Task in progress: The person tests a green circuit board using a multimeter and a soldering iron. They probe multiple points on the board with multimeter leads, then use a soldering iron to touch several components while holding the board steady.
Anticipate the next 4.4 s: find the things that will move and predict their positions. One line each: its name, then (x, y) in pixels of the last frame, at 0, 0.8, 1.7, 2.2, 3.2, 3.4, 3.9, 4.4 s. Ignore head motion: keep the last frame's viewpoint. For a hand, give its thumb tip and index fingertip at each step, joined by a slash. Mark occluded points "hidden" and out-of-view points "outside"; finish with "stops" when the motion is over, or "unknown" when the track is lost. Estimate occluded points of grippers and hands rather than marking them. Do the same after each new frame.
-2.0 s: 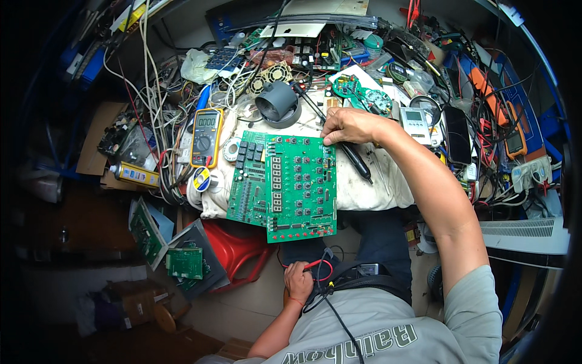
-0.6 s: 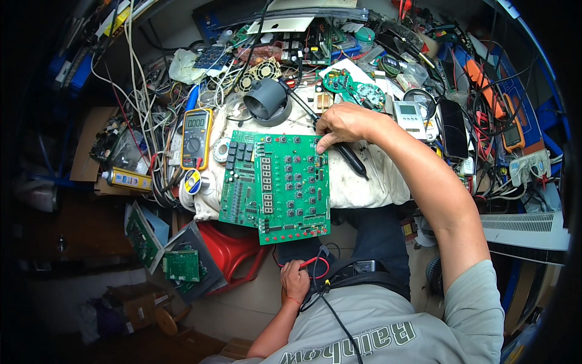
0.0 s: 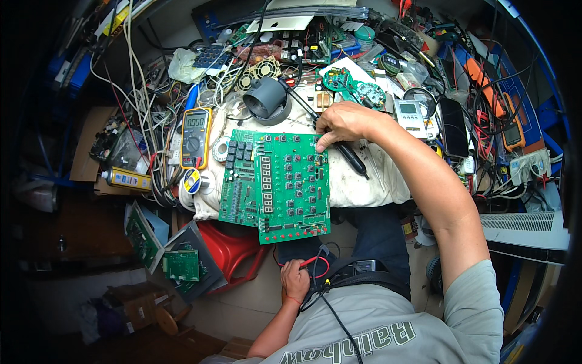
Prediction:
right hand: (319, 153)/(325, 136) (317, 159)/(327, 135) (323, 167)/(328, 134) (323, 167)/(329, 134) (325, 166)/(329, 134) stops

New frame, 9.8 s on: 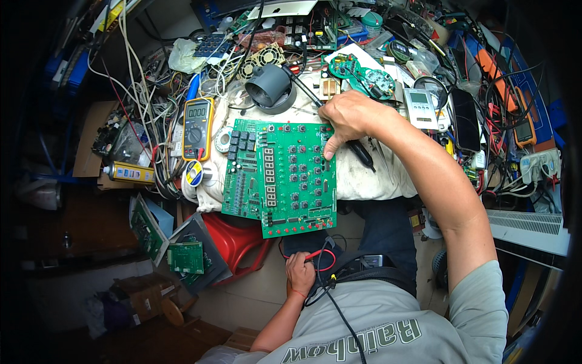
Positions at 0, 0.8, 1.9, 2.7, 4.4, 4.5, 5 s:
red and black multimeter probes: (310, 257) (310, 256) (288, 270) (355, 218) (304, 279) (296, 282) (154, 169)
left hand: (306, 261)/(309, 256) (306, 260)/(309, 256) (288, 270)/(289, 262) (180, 127)/(184, 123) (301, 292)/(299, 280) (289, 291)/(288, 279) (161, 174)/(165, 172)
right hand: (331, 160)/(337, 122) (331, 160)/(336, 122) (316, 274)/(300, 230) (348, 231)/(336, 220) (295, 293)/(286, 271) (290, 299)/(281, 270) (340, 269)/(332, 250)

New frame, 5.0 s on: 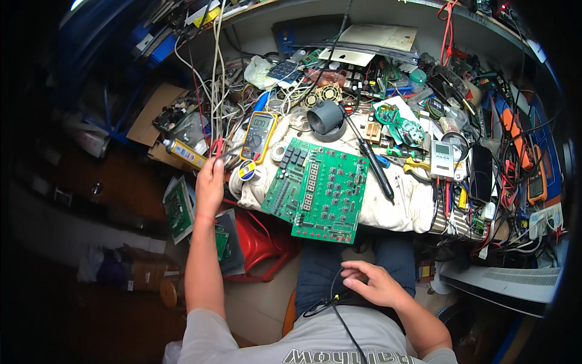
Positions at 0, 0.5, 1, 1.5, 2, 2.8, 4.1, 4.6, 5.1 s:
red and black multimeter probes: (219, 153) (275, 134) stops
blue-handled cutting pliers: (440, 195) (440, 195) (440, 195) (440, 195) (440, 195) (479, 180) (381, 231) (384, 225) (406, 199)
left hand: (220, 161)/(222, 161) (266, 144)/(262, 135) (242, 170)/(235, 156) (250, 215)/(247, 205) (251, 226)/(256, 222) (249, 229)/(254, 223) (374, 247)/(373, 251) (378, 256)/(380, 246) (347, 222)/(347, 211)
right hand: (346, 282)/(344, 265) (383, 271)/(383, 257) (400, 217)/(407, 204) (402, 213)/(409, 205) (449, 212)/(453, 206) (491, 186)/(490, 179) (403, 247)/(400, 231) (373, 244)/(387, 207) (399, 215)/(411, 189)

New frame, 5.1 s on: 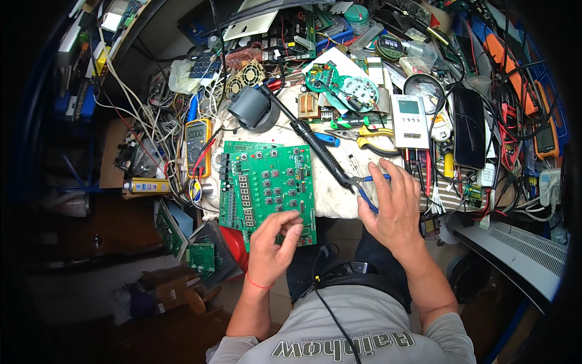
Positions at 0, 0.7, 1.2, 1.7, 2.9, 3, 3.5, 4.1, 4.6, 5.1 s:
blue-handled cutting pliers: (366, 187) (371, 183) (359, 199) (339, 187) (323, 180) (322, 181) (323, 180) (326, 177) (327, 166) (325, 164)
left hand: (299, 226)/(297, 214) (277, 207)/(273, 197) (247, 216)/(238, 206) (254, 216)/(244, 201) (239, 215)/(250, 208) (239, 214)/(250, 207) (240, 215)/(248, 204) (242, 213)/(237, 196) stops
right hand: (366, 199)/(373, 167) (370, 200)/(378, 169) (360, 203)/(352, 192) (332, 192)/(337, 181) (331, 184)/(330, 170) (331, 185)/(331, 172) (335, 184)/(331, 170) (336, 178)/(333, 166) (332, 163)/(327, 156) (331, 165)/(324, 152)

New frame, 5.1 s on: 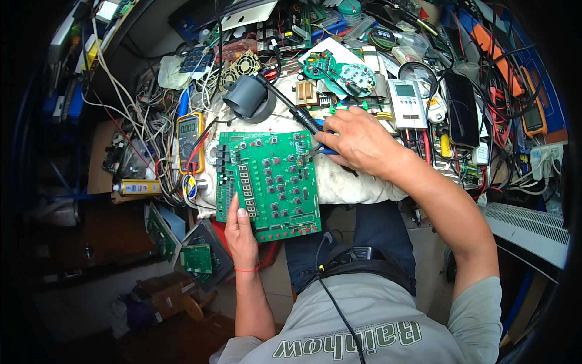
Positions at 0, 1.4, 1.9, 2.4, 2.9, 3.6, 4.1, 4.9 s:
right hand: (332, 151)/(324, 138) (331, 153)/(321, 135) (327, 143)/(332, 138) (329, 142)/(332, 138) (328, 156)/(325, 138) (329, 147)/(334, 142) (328, 148)/(331, 142) (330, 156)/(335, 146)

